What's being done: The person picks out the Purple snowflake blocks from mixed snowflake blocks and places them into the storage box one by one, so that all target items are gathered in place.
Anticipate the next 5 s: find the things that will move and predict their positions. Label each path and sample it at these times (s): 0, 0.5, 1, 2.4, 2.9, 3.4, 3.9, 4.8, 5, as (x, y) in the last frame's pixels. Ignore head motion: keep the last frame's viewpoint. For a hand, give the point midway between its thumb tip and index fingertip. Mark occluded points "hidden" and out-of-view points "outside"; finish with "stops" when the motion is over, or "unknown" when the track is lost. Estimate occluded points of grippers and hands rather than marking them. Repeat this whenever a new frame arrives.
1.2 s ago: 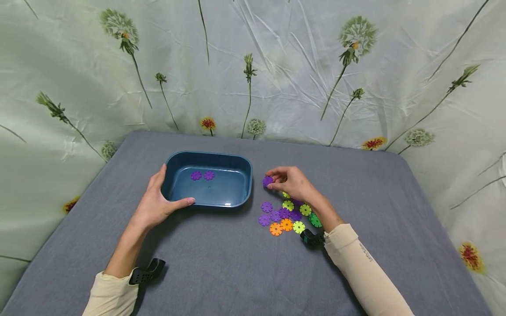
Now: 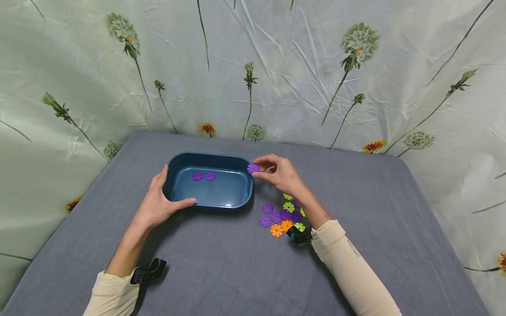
purple snowflake block: (253, 169) (243, 168) (237, 168) (225, 166) (220, 168) (219, 170) (221, 173) (219, 177) (218, 177)
right hand: (251, 170) (241, 169) (233, 169) (220, 168) (216, 170) (214, 172) (215, 174) stops

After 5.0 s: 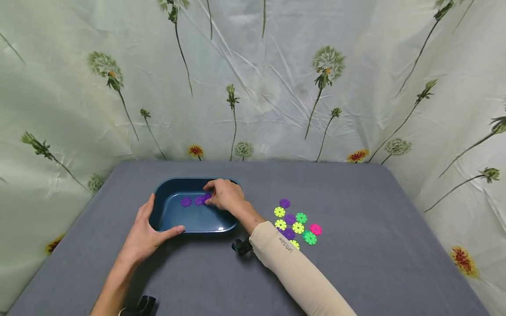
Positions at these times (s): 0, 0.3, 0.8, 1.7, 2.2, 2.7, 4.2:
right hand: (201, 197) (203, 195) (211, 185) (236, 181) (247, 183) (261, 186) (282, 204)

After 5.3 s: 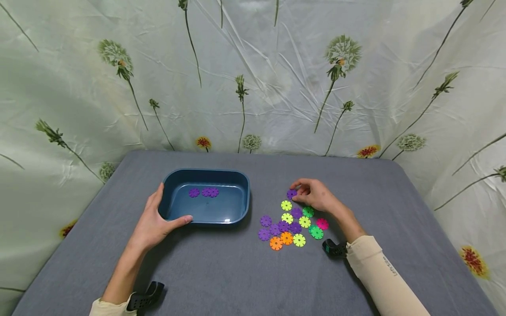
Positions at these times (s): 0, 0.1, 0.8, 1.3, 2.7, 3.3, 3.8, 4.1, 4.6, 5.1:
purple snowflake block: (292, 193) (291, 192) (282, 181) (271, 179) (241, 181) (229, 183) (226, 185) (225, 186) (223, 189) (223, 190)
right hand: (290, 196) (289, 194) (280, 183) (270, 181) (239, 182) (226, 185) (222, 186) (221, 187) (219, 190) (218, 191)

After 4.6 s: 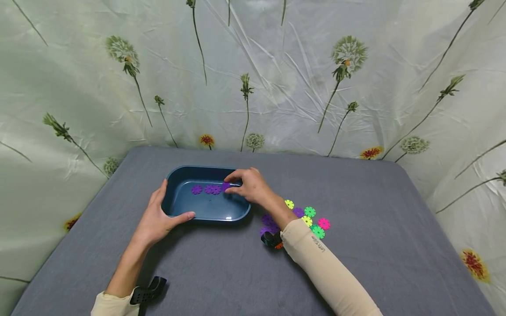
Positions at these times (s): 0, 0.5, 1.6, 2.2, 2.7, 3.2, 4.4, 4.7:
right hand: (222, 188) (221, 189) (232, 178) (248, 176) (255, 180) (264, 183) (266, 205) (267, 211)

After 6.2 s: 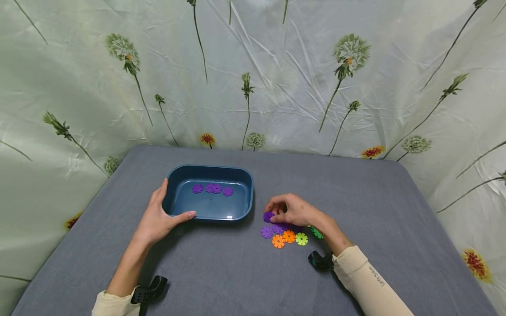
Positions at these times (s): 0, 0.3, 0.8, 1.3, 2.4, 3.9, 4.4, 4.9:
purple snowflake block: (269, 217) (267, 212) (263, 204) (261, 199) (259, 182) (243, 182) (239, 184) (240, 187)
right hand: (266, 219) (263, 214) (261, 207) (257, 202) (254, 183) (238, 182) (234, 186) (233, 188)

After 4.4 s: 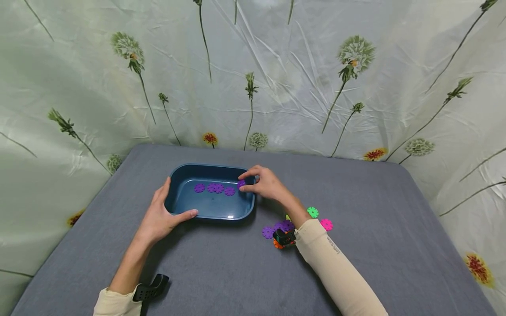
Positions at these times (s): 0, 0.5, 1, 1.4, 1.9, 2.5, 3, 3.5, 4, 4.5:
right hand: (236, 185) (236, 188) (238, 186) (246, 182) (254, 183) (262, 189) (264, 198) (264, 206) (263, 215) (264, 231)

